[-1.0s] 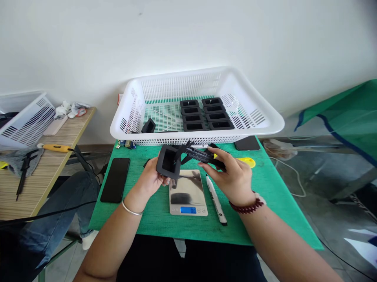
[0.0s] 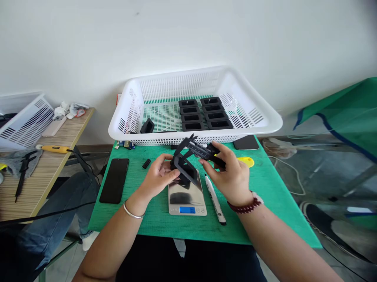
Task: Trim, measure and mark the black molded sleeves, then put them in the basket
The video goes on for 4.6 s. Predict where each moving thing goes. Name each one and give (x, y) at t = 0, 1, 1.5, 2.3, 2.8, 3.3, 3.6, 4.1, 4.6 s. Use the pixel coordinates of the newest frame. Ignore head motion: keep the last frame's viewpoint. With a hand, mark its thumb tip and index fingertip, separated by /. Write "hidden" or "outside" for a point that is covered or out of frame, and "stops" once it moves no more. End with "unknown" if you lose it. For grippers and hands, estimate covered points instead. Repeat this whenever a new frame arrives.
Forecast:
black molded rectangular sleeve: (184, 170) (149, 155) (161, 162) (174, 165) (179, 168) (176, 168) (176, 169) (182, 171) (181, 171)
black digital caliper: (200, 151) (192, 156) stops
curved black molded piece: (212, 147) (209, 152) (206, 147) (186, 168) (191, 170) (188, 170) (187, 170) (193, 165) (191, 165)
left hand: (179, 169)/(176, 162) (139, 146)/(150, 147) (153, 153)/(157, 154) (176, 165)/(169, 153) (182, 170)/(177, 157) (181, 170)/(178, 158) (179, 169)/(176, 157) (183, 170)/(182, 160) (182, 170)/(180, 159)
right hand: (201, 159)/(210, 146) (212, 150)/(210, 149) (213, 146)/(213, 147) (188, 169)/(187, 169) (190, 167)/(193, 170) (189, 170)/(193, 172) (187, 171)/(193, 172) (193, 163)/(196, 166) (190, 164)/(194, 167)

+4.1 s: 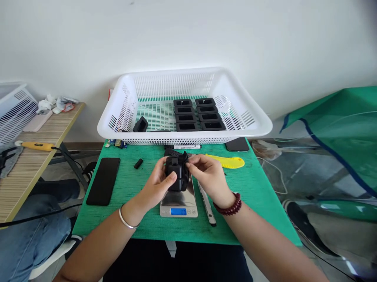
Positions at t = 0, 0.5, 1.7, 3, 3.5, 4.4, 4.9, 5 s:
black molded rectangular sleeve: (174, 173) (173, 173) (168, 170) (162, 162) (164, 166) (170, 174) stops
curved black molded piece: (185, 168) (183, 168) (180, 175) (183, 165) (179, 166) (185, 161) (184, 168) (183, 169)
left hand: (175, 172)/(174, 161) (174, 172)/(172, 161) (169, 172)/(166, 159) (161, 161)/(160, 153) (167, 167)/(163, 158) (177, 183)/(169, 165) (177, 177)/(176, 157) (182, 184)/(177, 160)
right hand: (185, 165)/(188, 168) (182, 166)/(186, 169) (180, 174)/(184, 176) (186, 162)/(188, 165) (183, 167)/(183, 167) (189, 164)/(189, 161) (184, 168)/(183, 166) (183, 170)/(182, 168)

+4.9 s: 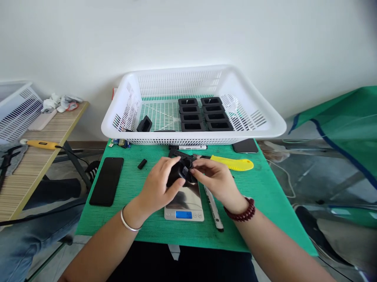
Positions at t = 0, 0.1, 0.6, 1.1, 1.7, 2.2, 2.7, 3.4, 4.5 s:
black molded rectangular sleeve: (178, 172) (178, 175) (173, 180) (175, 183) (168, 180) (166, 175) (167, 178) (169, 180) (167, 186)
curved black molded piece: (191, 169) (189, 170) (184, 174) (185, 177) (181, 179) (186, 172) (179, 176) stops
left hand: (184, 179)/(183, 158) (188, 186)/(183, 160) (187, 184)/(178, 173) (178, 176)/(178, 182) (171, 170)/(172, 177) (162, 165)/(165, 172) (169, 169)/(171, 175) (171, 171)/(174, 174) (165, 169)/(171, 171)
right hand: (190, 170)/(190, 167) (190, 171)/(188, 169) (187, 178)/(184, 175) (187, 173)/(186, 174) (185, 181)/(188, 183) (189, 169)/(191, 170) (182, 180)/(182, 179) stops

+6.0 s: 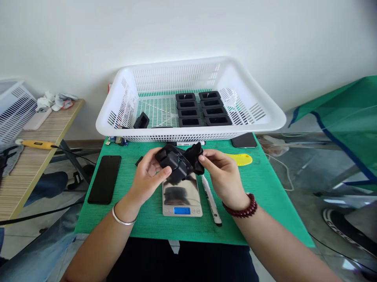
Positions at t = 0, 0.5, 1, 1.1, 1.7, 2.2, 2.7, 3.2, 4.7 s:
black molded rectangular sleeve: (174, 163) (174, 169) (173, 171) (174, 172) (170, 168) (170, 169) (172, 171) (173, 174) (174, 163)
curved black molded piece: (195, 157) (188, 165) (185, 168) (186, 168) (182, 169) (182, 168) (185, 169) (185, 166) (194, 156)
left hand: (170, 168)/(165, 152) (175, 174)/(174, 156) (176, 175)/(177, 157) (178, 176)/(178, 158) (170, 169)/(169, 153) (172, 170)/(169, 154) (175, 174)/(174, 157) (178, 181)/(173, 156) (172, 165)/(168, 151)
right hand: (199, 157)/(199, 155) (188, 166)/(187, 163) (187, 173)/(186, 170) (187, 172)/(186, 171) (181, 172)/(180, 169) (180, 170)/(181, 168) (183, 171)/(181, 168) (184, 172)/(180, 171) (199, 156)/(194, 152)

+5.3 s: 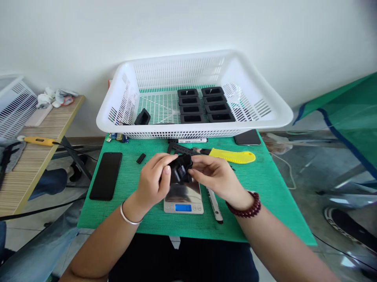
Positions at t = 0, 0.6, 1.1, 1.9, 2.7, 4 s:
black molded rectangular sleeve: (177, 171) (174, 177) (169, 174) (160, 166) (172, 177) (164, 158)
curved black molded piece: (187, 165) (186, 170) (182, 171) (185, 168) (182, 168) (204, 147)
left hand: (168, 168)/(180, 157) (175, 174)/(184, 168) (168, 166)/(175, 162) (152, 157)/(160, 155) (173, 170)/(178, 170) (161, 153)/(160, 147)
right hand: (187, 171)/(181, 161) (188, 168)/(185, 166) (184, 169)/(181, 167) (188, 162)/(187, 159) (184, 166)/(181, 160) (220, 161)/(215, 156)

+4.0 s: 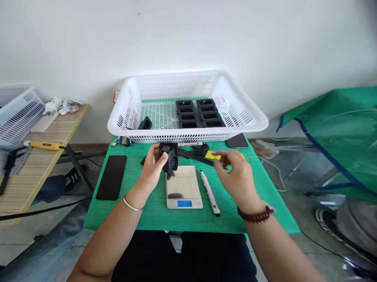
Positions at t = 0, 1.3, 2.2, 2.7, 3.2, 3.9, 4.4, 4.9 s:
white marker with black end: (210, 193) (207, 175) (204, 169) (199, 161) (219, 168) (216, 173) (215, 165) (202, 165)
left hand: (166, 152)/(165, 148) (172, 155)/(162, 151) (169, 152)/(163, 150) (174, 157)/(165, 151) stops
right hand: (216, 159)/(212, 156) (197, 163)/(190, 166) (196, 158)/(189, 156) (191, 157)/(189, 149) (202, 156)/(203, 151) (198, 160)/(198, 160) (200, 151)/(199, 148) (191, 156)/(193, 154)

